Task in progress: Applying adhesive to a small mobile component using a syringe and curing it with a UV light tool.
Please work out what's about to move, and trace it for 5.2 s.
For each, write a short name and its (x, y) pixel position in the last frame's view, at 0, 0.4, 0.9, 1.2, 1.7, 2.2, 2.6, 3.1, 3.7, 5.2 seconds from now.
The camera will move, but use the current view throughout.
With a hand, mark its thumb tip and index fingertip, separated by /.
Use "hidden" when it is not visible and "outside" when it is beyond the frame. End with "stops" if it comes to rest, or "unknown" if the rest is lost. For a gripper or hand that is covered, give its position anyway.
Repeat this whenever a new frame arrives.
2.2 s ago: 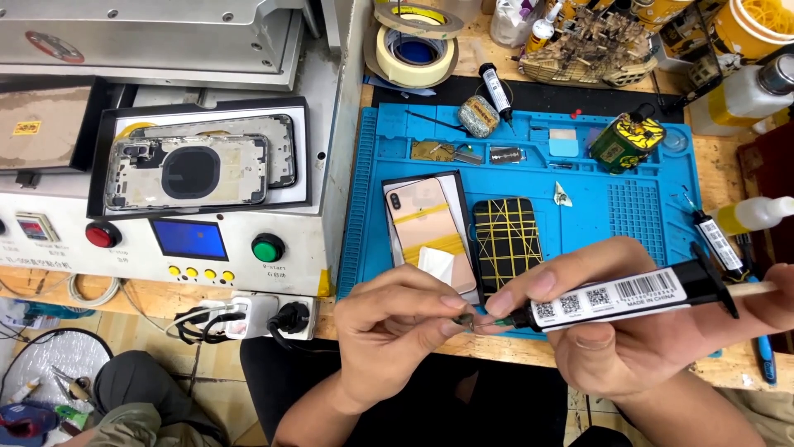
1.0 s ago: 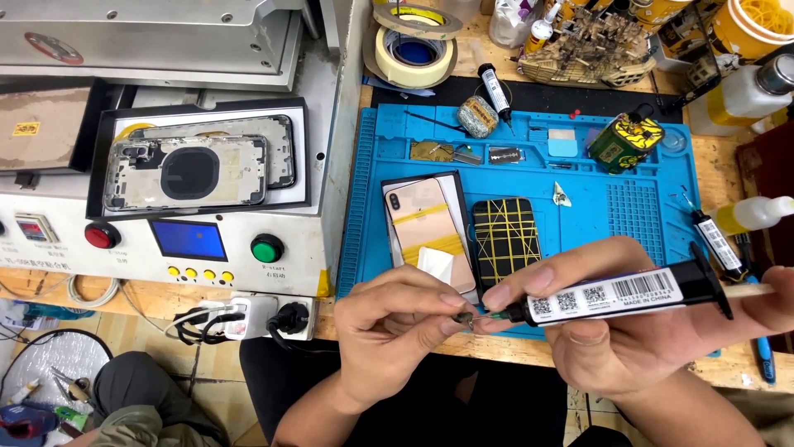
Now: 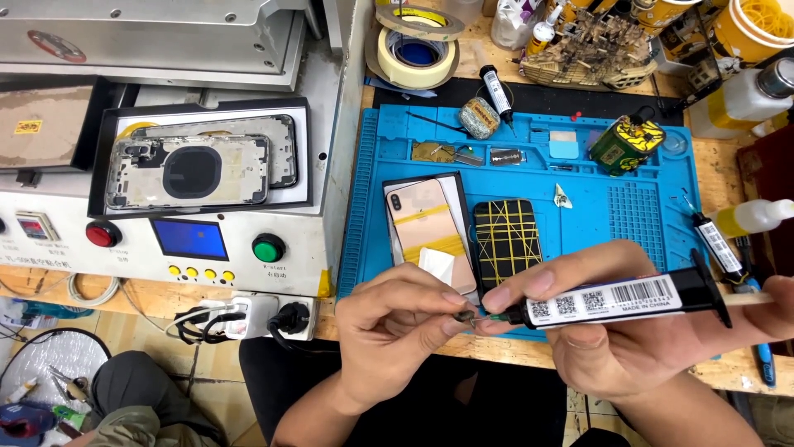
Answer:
black adhesive syringe with white barcode label: (614, 299) (613, 296) (612, 298) (612, 296) outside (659, 292) (660, 311) (660, 311) hidden hidden
small dark phone component: (466, 317) (465, 315) (464, 316) (464, 315) (426, 235) (435, 256) (434, 267) (427, 268) (426, 261) (429, 270)
yellow-taped UV light with black knob: (627, 143) (627, 143) (627, 143) (627, 143) (627, 143) (627, 143) (627, 143) (619, 122) (517, 282) (537, 292)
left hand: (462, 323)/(455, 303) (461, 322)/(455, 302) (460, 323)/(454, 302) (461, 324)/(453, 300) (425, 244)/(420, 219) (431, 266)/(432, 238) (433, 280)/(431, 253) (427, 280)/(426, 254) (424, 269)/(425, 245) (433, 283)/(424, 261)
right hand: (569, 310)/(769, 303) (574, 311)/(738, 290) (572, 310)/(771, 299) (570, 307)/(763, 295) outside (635, 287)/(647, 221) (612, 164)/(684, 105) (601, 148)/(650, 79) (535, 341)/(568, 236) (548, 342)/(587, 243)

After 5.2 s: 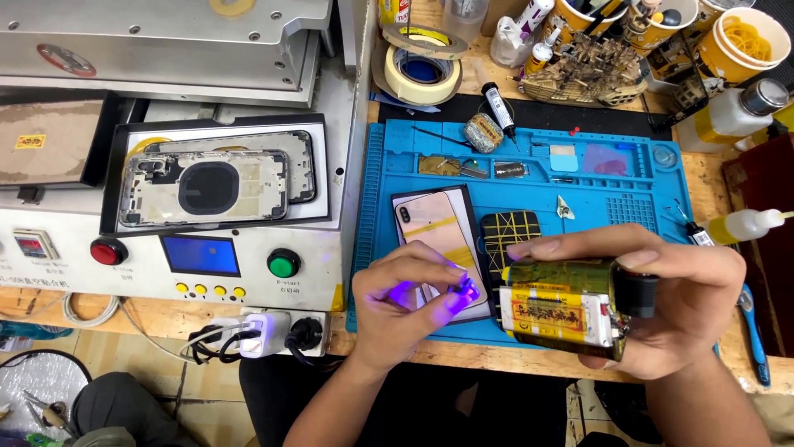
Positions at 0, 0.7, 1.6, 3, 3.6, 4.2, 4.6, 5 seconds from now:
right hand: (595, 355)/(635, 259) (597, 352)/(637, 258) (602, 351)/(638, 253) (599, 352)/(637, 257) (600, 354)/(632, 257) (593, 349)/(623, 247) stops

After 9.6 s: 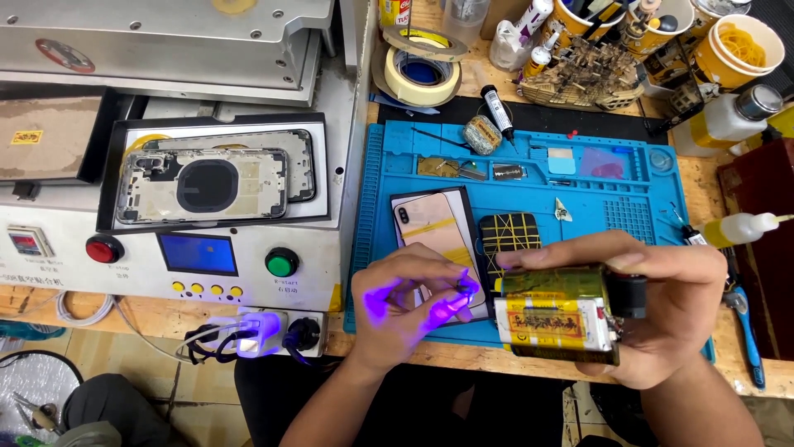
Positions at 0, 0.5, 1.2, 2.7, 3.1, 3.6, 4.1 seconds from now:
black adhesive syringe with white barcode label: hidden hidden hidden (651, 299) (651, 299) (647, 287) (630, 156)
small dark phone component: (465, 286) (460, 288) (462, 284) (435, 328) (501, 387) outside (482, 384)
yellow-taped UV light with black knob: (563, 313) (571, 304) (569, 303) (625, 199) (631, 191) stops
left hand: (466, 300)/(460, 275) (466, 299)/(454, 278) (461, 302)/(456, 277) (437, 337)/(430, 312) (496, 401)/(500, 370) outside/(510, 441) (484, 399)/(472, 369)
right hand: (595, 361)/(625, 264) (591, 352)/(632, 258) (593, 353)/(631, 252) (634, 227)/(688, 164) (629, 222)/(694, 174) (648, 310)/(683, 253) (672, 199)/(681, 61)

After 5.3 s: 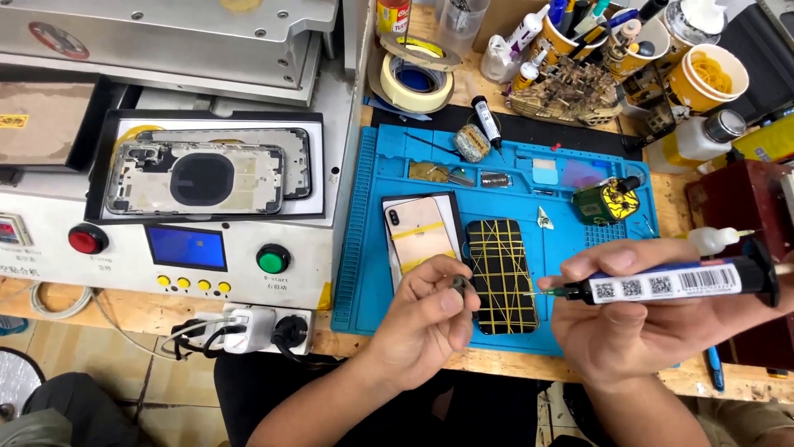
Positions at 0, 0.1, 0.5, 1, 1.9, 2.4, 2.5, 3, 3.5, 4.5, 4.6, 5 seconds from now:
black adhesive syringe with white barcode label: (665, 283) (660, 297) (703, 284) (651, 344) (643, 364) (637, 365) stops
small dark phone component: (458, 284) (468, 293) (477, 312) (485, 333) stops
left hand: (461, 300)/(467, 277) (467, 306)/(475, 283) (480, 324)/(483, 299) (484, 340)/(482, 312) stops
right hand: (627, 304)/(764, 277) (623, 319)/(740, 294) (669, 306)/(784, 278) (723, 347)/(596, 317) (598, 361)/(588, 328) (609, 363)/(585, 332) (629, 360)/(583, 334) (576, 370)/(580, 331) (584, 369)/(579, 327) (605, 358)/(577, 329) (609, 358)/(578, 332) (597, 362)/(580, 328)

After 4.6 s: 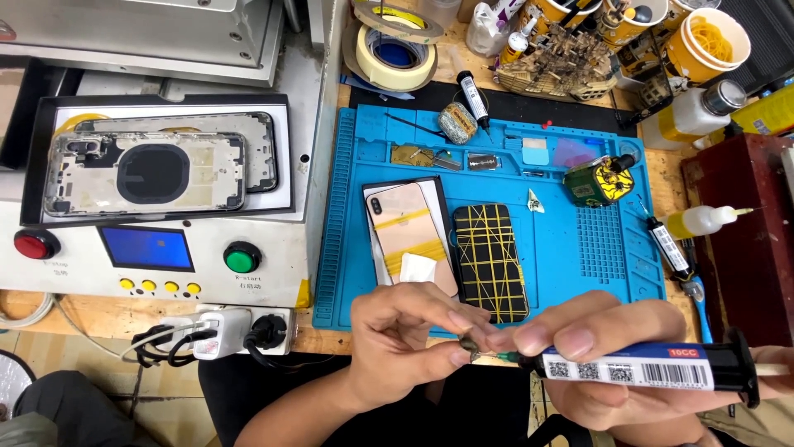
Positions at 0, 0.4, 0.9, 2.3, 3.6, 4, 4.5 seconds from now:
right hand: (610, 373)/(576, 344) (596, 377)/(577, 340) (636, 378)/(579, 342) (726, 391)/(572, 332) (712, 390)/(577, 338) (709, 387)/(569, 335) (705, 385)/(563, 336)

